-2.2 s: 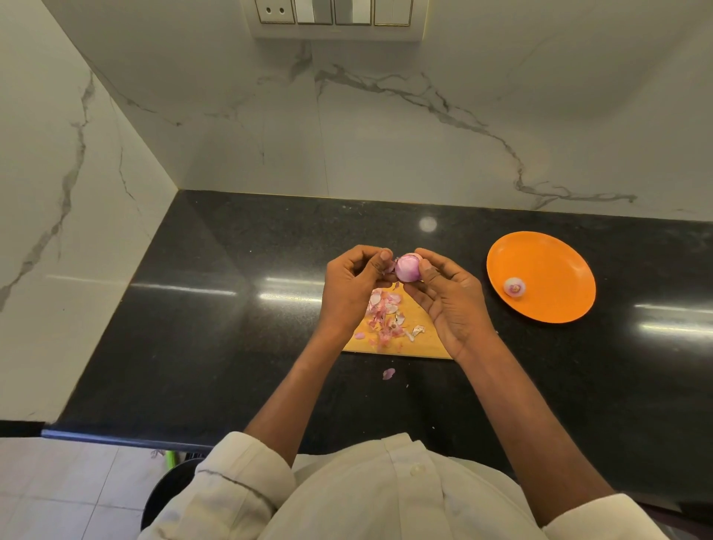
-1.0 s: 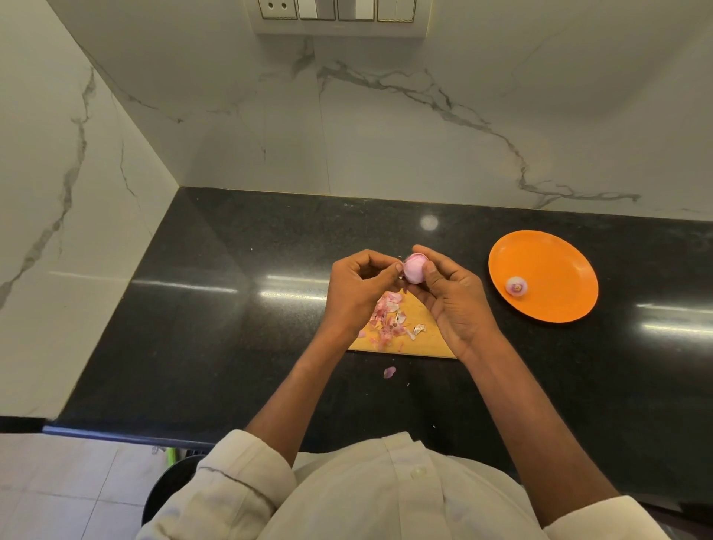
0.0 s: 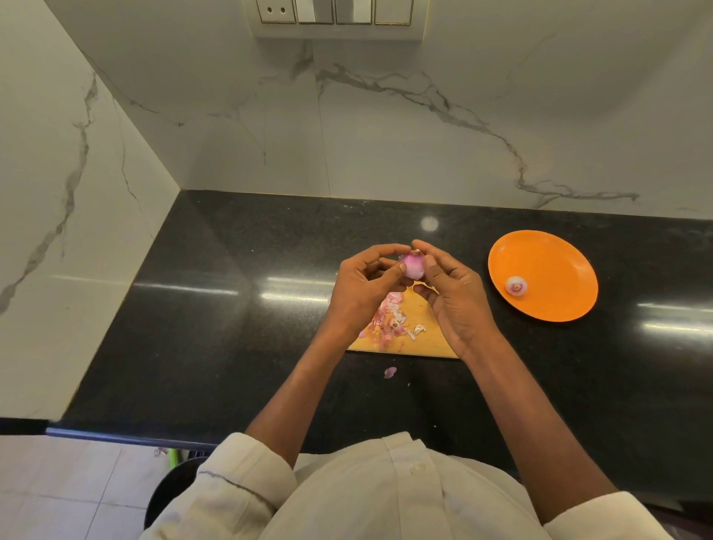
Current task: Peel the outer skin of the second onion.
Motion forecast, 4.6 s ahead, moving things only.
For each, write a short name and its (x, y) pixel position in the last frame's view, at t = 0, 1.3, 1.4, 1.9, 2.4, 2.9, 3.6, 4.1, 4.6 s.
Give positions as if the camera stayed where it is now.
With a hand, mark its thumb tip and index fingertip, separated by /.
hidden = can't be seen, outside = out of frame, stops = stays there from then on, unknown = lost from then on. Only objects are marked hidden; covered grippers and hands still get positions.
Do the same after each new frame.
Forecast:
left hand: (402, 266)/(403, 251) (397, 264)/(398, 254) (397, 262)/(398, 255) (401, 254)/(400, 255) (386, 254)/(391, 253) (399, 258)/(401, 255) (392, 276)/(386, 268) (415, 274)/(410, 256) (411, 267)/(402, 263)
right hand: (425, 260)/(417, 245) (420, 262)/(414, 247) (421, 262)/(414, 247) (423, 265)/(420, 247) (428, 268)/(427, 246) (434, 257)/(429, 246) (433, 267)/(427, 256) (432, 267)/(430, 254) (420, 269)/(416, 254)

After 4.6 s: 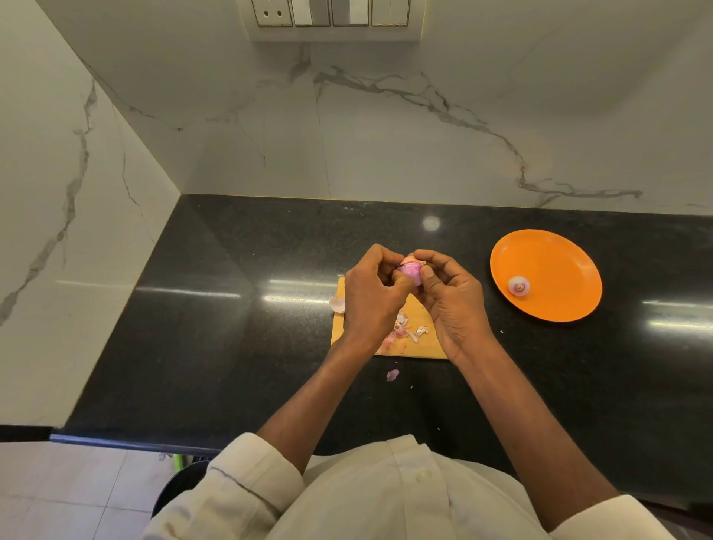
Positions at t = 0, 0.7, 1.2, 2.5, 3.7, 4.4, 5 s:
small red onion: (412, 271) (422, 265) (425, 269) (422, 284) (420, 271) (417, 265) (421, 258)
left hand: (412, 269)/(403, 265) (415, 271)/(408, 264) (403, 276)/(404, 272) (413, 282)/(413, 271) (405, 268)/(407, 259) (401, 259)/(402, 255) (404, 250)/(410, 247)

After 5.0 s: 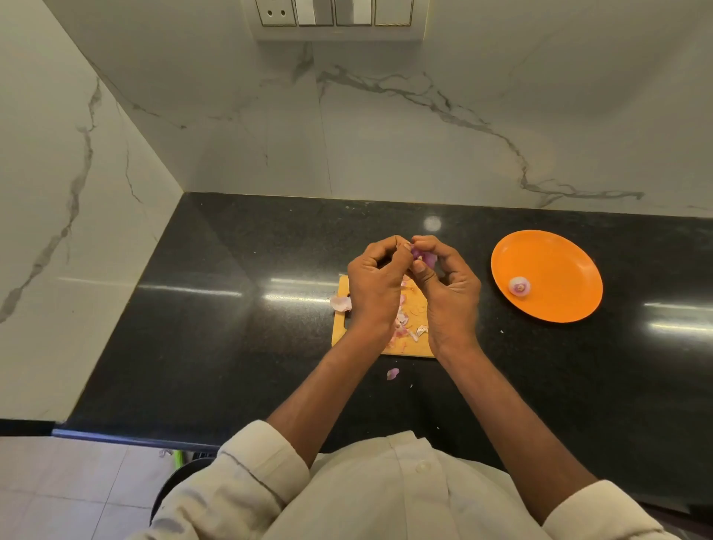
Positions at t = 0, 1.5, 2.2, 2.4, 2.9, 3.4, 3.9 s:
small red onion: (422, 257) (424, 265) (423, 269) stops
left hand: (405, 248)/(411, 246) (390, 270)/(392, 260) (411, 268)/(410, 263) (409, 271)/(406, 266) (406, 267)/(400, 268) (404, 262)/(402, 262) (415, 269)/(410, 266)
right hand: (415, 262)/(420, 244) (429, 270)/(431, 252) (423, 270)/(428, 250) stops

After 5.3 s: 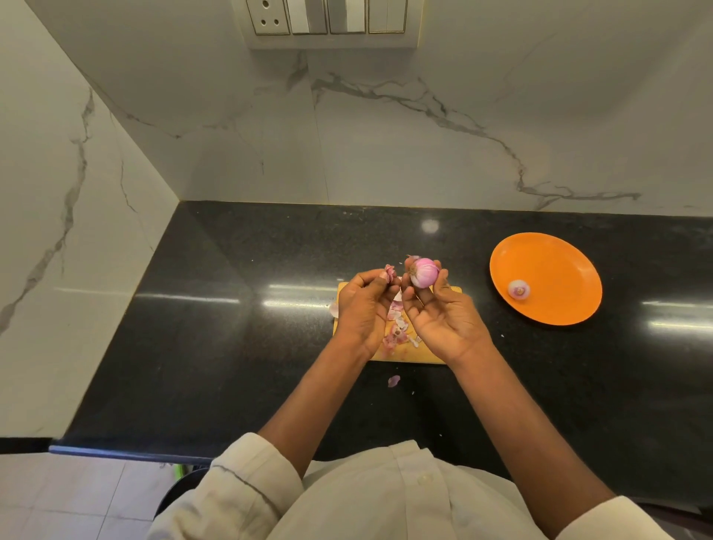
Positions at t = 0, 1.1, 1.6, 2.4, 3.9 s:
left hand: (389, 279)/(390, 275) (417, 275)/(408, 277) (393, 269)/(392, 266) (410, 270)/(411, 264) (396, 269)/(395, 270)
right hand: (434, 269)/(423, 261) (423, 279)/(415, 264) (435, 282)/(429, 265) (431, 275)/(428, 260) (427, 277)/(425, 258)

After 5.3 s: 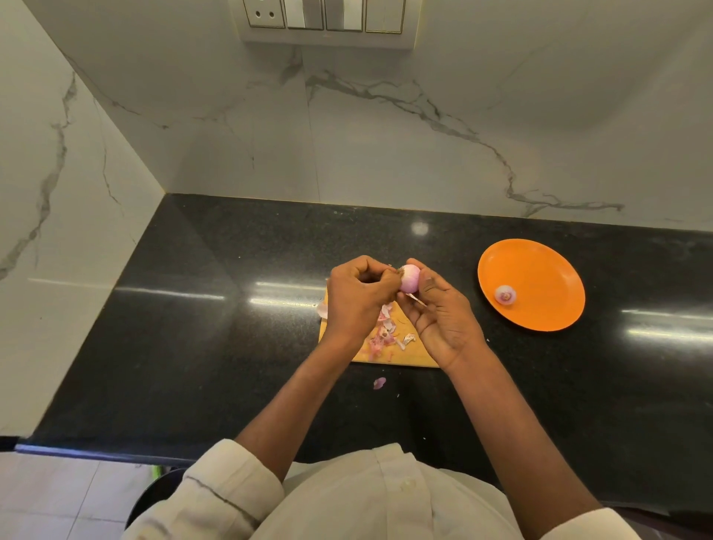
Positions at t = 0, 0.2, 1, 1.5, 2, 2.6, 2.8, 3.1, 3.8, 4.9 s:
small red onion: (409, 278) (414, 279) (407, 287) (394, 272) (391, 265) (418, 277) (413, 282) (409, 283) (402, 279) (395, 276)
left hand: (394, 276)/(395, 277) (395, 274)/(395, 275) (401, 288)/(398, 298) (377, 274)/(371, 284) (382, 263)/(380, 262) (402, 276)/(403, 278) (397, 279)/(398, 281) (396, 282)/(395, 277) (395, 281)/(394, 278) (392, 274)/(388, 279)
right hand: (420, 275)/(410, 265) (425, 272)/(414, 268) (414, 280)/(401, 273) (404, 264)/(383, 260) (407, 252)/(383, 256) (425, 260)/(407, 274) (423, 263)/(402, 279) (411, 280)/(405, 272) (397, 284)/(402, 263) (398, 274)/(391, 264)

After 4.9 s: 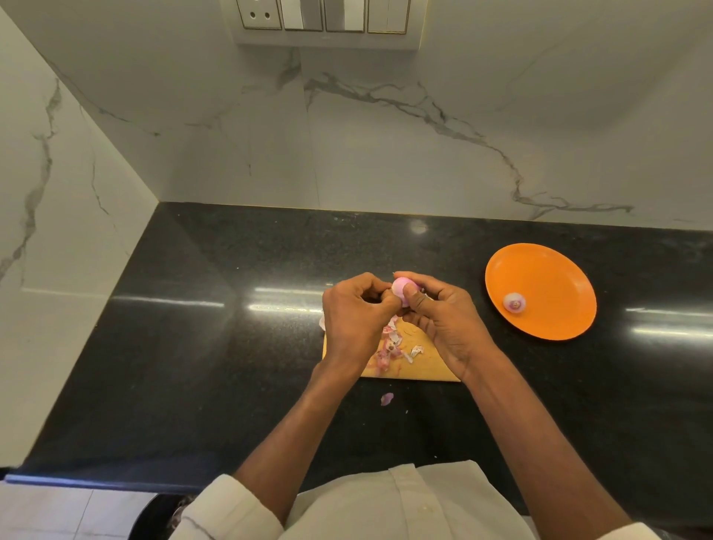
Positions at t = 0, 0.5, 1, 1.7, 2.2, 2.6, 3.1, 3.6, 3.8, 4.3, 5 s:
small red onion: (403, 291) (417, 288) (409, 297) (414, 293) (398, 302) (414, 291) (419, 303) (419, 308) (423, 301) (420, 299) (421, 295)
left hand: (400, 289)/(396, 294) (404, 297)/(404, 286) (408, 300)/(396, 312) (405, 296)/(401, 292) (399, 304)/(395, 314) (394, 294)/(397, 287) (404, 315)/(405, 303) (401, 307)/(408, 307) (405, 303)/(404, 295) (411, 306)/(406, 306) (408, 298)/(406, 288)
right hand: (407, 288)/(399, 277) (429, 267)/(405, 277) (418, 273)/(395, 295) (420, 280)/(405, 275) (402, 297)/(391, 286) (427, 277)/(406, 275) (424, 274)/(402, 311) (424, 278)/(407, 314) (432, 272)/(405, 302) (428, 266)/(414, 295) (436, 269)/(410, 281)

